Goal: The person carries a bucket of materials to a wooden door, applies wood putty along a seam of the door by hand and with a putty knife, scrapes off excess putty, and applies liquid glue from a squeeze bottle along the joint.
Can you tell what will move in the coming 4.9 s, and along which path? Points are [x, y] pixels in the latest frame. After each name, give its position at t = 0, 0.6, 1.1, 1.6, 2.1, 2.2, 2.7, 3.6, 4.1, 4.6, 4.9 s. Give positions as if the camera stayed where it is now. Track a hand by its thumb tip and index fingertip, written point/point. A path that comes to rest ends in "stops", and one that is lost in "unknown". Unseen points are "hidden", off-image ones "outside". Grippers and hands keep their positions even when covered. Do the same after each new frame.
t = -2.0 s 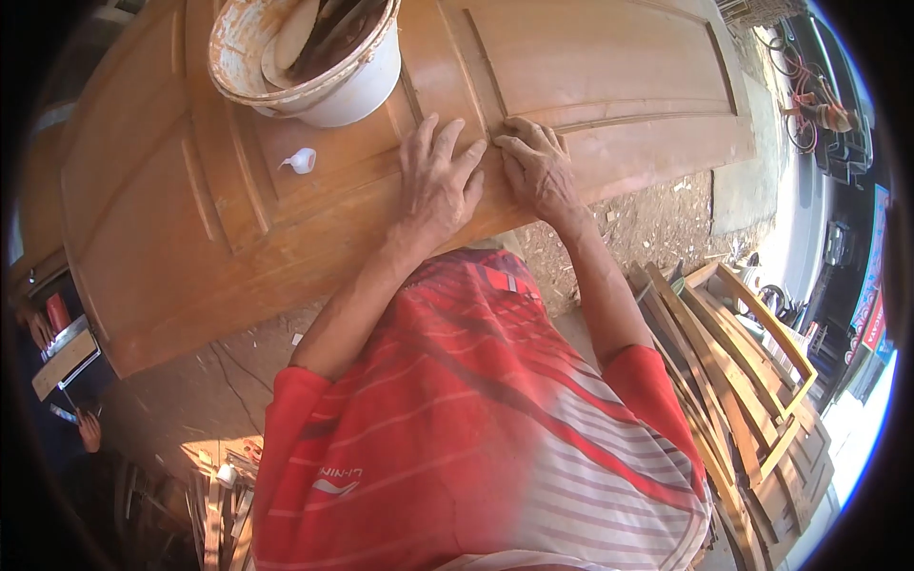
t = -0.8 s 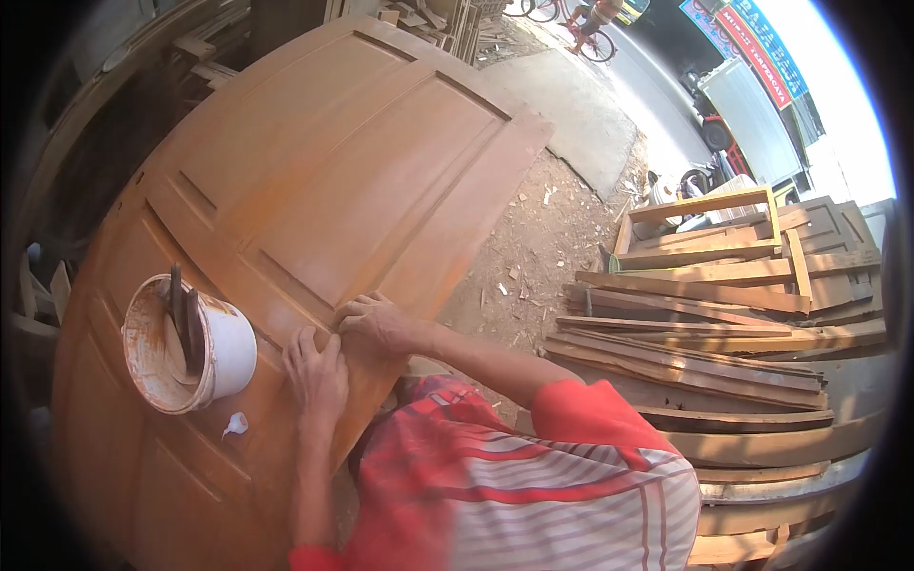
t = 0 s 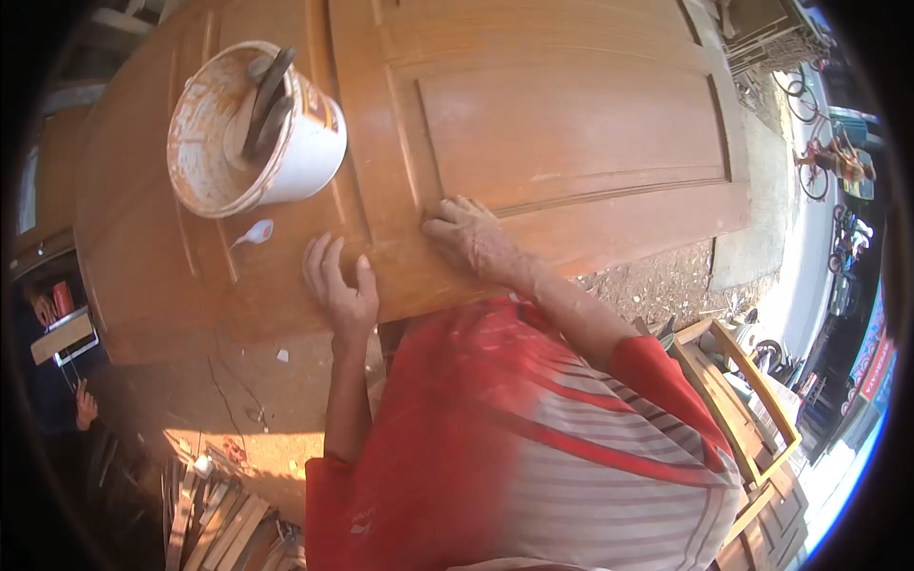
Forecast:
left hand: [360, 260]/[339, 239] [346, 262]/[326, 243] [346, 262]/[328, 244] [346, 260]/[328, 244] [351, 261]/[333, 245] [351, 260]/[334, 245] [362, 258]/[345, 247] [369, 256]/[349, 246] [387, 243]/[357, 223] [350, 256]/[331, 240] [350, 254]/[334, 240]
right hand: [442, 241]/[433, 231] [437, 246]/[432, 237] [436, 245]/[434, 237] [435, 245]/[432, 238] [444, 242]/[426, 230] [444, 238]/[428, 227] [436, 254]/[433, 242] [419, 241]/[420, 234] [421, 240]/[422, 234] [451, 237]/[435, 226] [443, 244]/[430, 233]

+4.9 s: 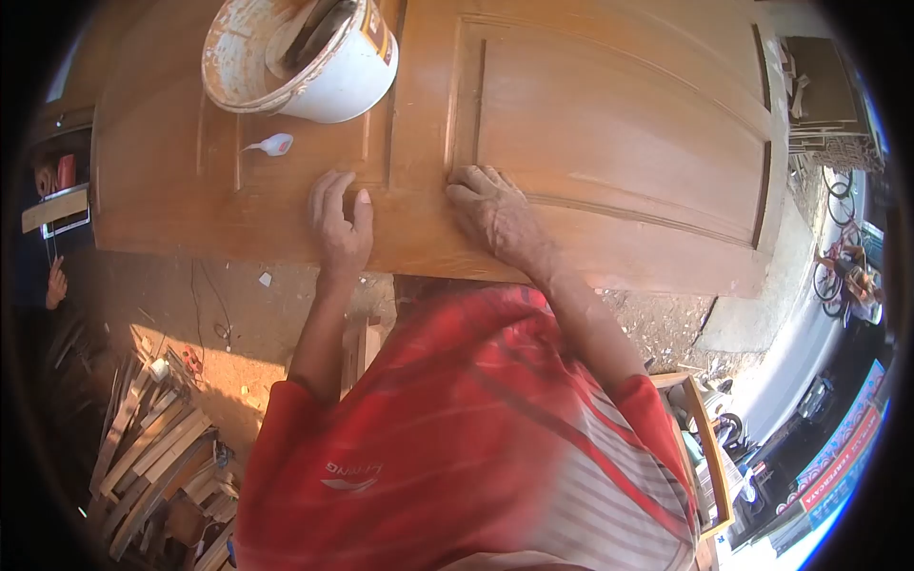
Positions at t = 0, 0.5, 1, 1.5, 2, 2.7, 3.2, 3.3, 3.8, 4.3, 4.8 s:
left hand: [362, 192]/[350, 173] [355, 191]/[347, 175] [361, 195]/[351, 177] [349, 196]/[336, 179] [349, 196]/[337, 181] [296, 243]/[292, 228] [236, 233]/[232, 221] [236, 232]/[232, 220] [309, 234]/[301, 212] [373, 234]/[366, 198] [384, 234]/[382, 196]
right hand: [459, 210]/[450, 195] [447, 205]/[449, 197] [460, 205]/[450, 191] [437, 225]/[418, 190] [430, 232]/[414, 191] [392, 236]/[402, 181] [422, 248]/[472, 212] [402, 256]/[442, 213] [398, 229]/[432, 182] [434, 236]/[460, 193] [431, 272]/[438, 228]

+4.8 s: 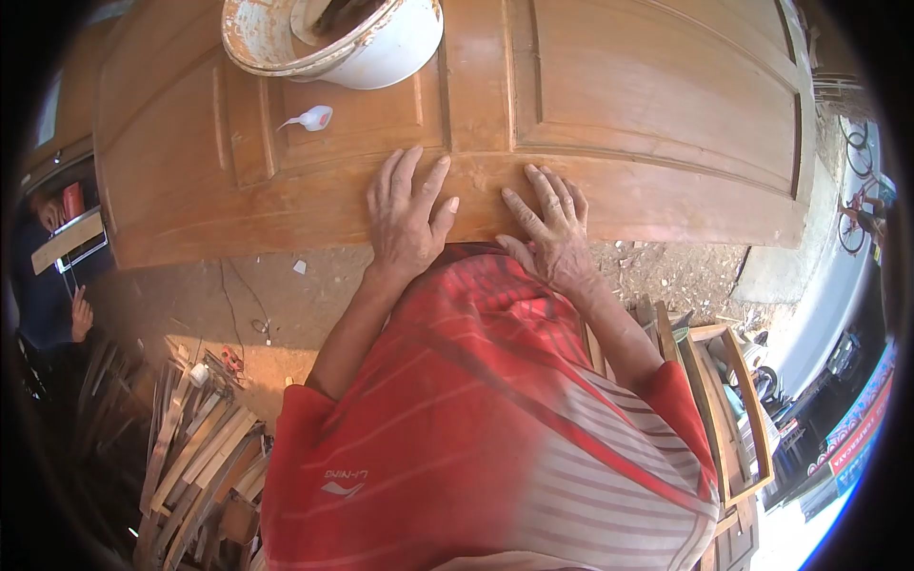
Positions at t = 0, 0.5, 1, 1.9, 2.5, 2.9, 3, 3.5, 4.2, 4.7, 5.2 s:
putty knife with wooden handle: hidden hidden outside [692, 123] [580, 205] [529, 230] [517, 218] [484, 209] [272, 231] [245, 223] [232, 217]
left hand: [449, 201]/[444, 161] [444, 194]/[428, 158] [417, 208]/[402, 172] [323, 218]/[315, 198] [449, 198]/[440, 157] [458, 208]/[453, 162] [460, 211]/[457, 164] [451, 221]/[444, 169] [239, 204]/[231, 176] stops
right hand: [503, 237]/[509, 189] [498, 215]/[503, 168] outside [708, 175]/[695, 158] [580, 232]/[591, 208] [541, 249]/[538, 219] [532, 237]/[527, 208] [500, 227]/[492, 197] [278, 256]/[283, 231] [244, 240]/[258, 220] [230, 229]/[245, 219]

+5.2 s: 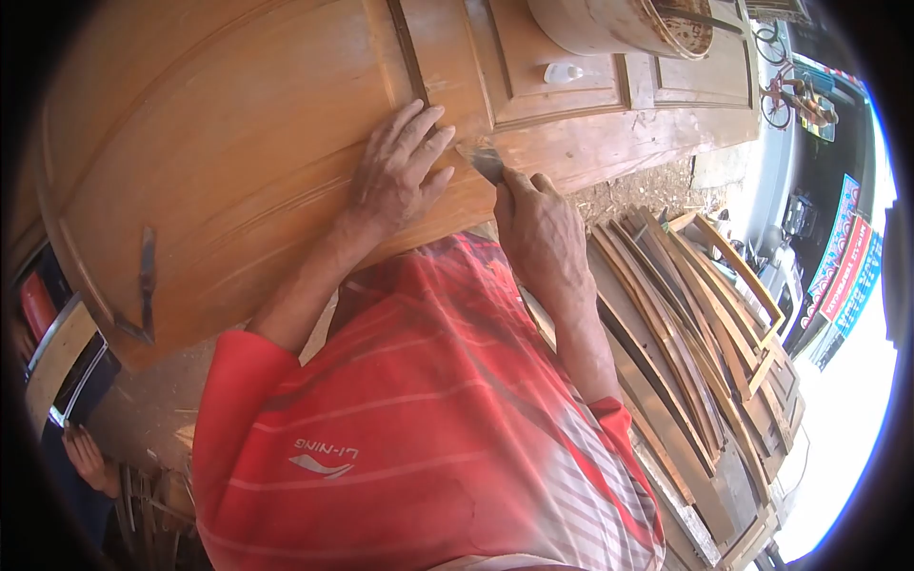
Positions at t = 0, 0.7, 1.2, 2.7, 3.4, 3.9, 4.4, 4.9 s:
putty knife with wooden handle: [496, 174] [530, 159] [538, 175] stops
left hand: [442, 169]/[447, 130] [456, 179]/[473, 134] [451, 186]/[456, 135] [435, 169]/[439, 151] [436, 176]/[439, 154] stops
right hand: [506, 188]/[506, 175] [532, 184]/[547, 158] [463, 179]/[481, 130] [447, 193]/[454, 145] [466, 187]/[482, 140] [460, 195]/[473, 147] [445, 206]/[452, 157] [460, 188]/[478, 139]

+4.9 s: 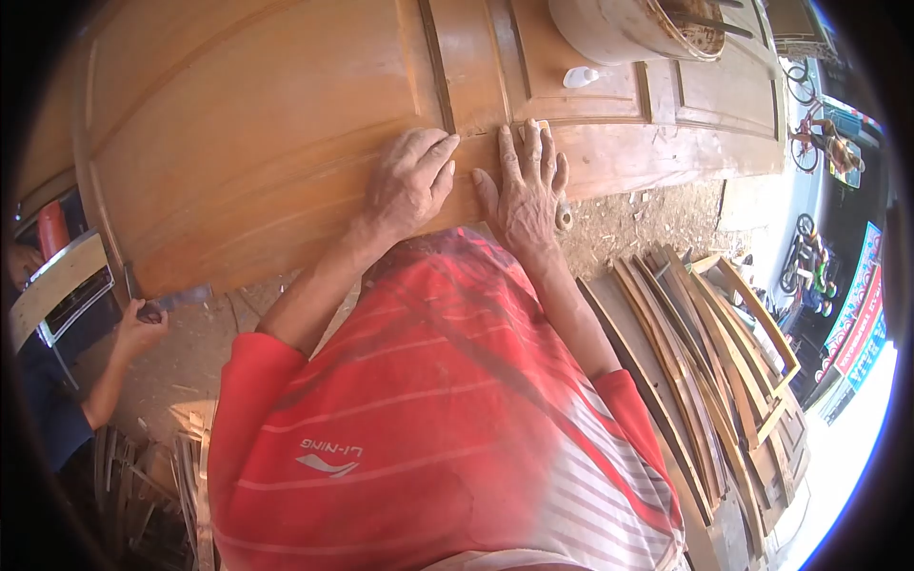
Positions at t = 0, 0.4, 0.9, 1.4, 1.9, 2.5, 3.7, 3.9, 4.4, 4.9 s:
left hand: [449, 164]/[456, 139] [459, 172]/[473, 134] [460, 161]/[458, 123] [458, 151]/[447, 124] [470, 160]/[465, 128] [469, 163]/[467, 139] [465, 160]/[466, 138] [464, 161]/[463, 132] [457, 169]/[452, 134] [457, 169]/[453, 135]
right hand: [473, 179]/[494, 133] [500, 166]/[523, 122] [663, 17]/[654, 17] [624, 27]/[623, 29] [648, 18]/[646, 14] [515, 123]/[515, 118] [488, 137]/[491, 132] [490, 139]/[494, 132] [474, 179]/[484, 126] [473, 176]/[478, 127]

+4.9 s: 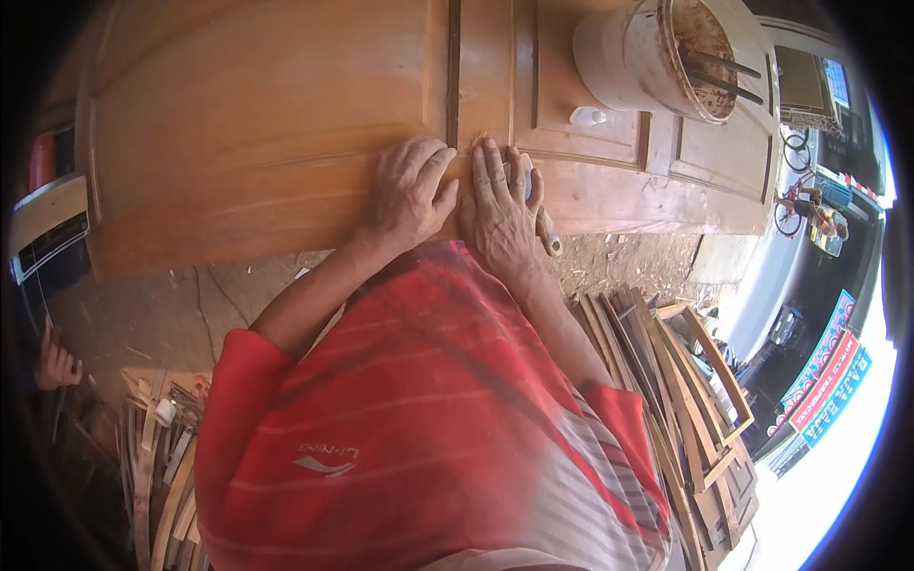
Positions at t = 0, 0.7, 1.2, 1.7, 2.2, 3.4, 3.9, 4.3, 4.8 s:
right hand: [465, 194]/[479, 146] [460, 196]/[472, 151] [464, 181]/[473, 137] [459, 196]/[465, 152] [471, 209]/[479, 165] [460, 195]/[474, 152] [455, 191]/[471, 150] [455, 187]/[472, 145] [462, 197]/[477, 153]

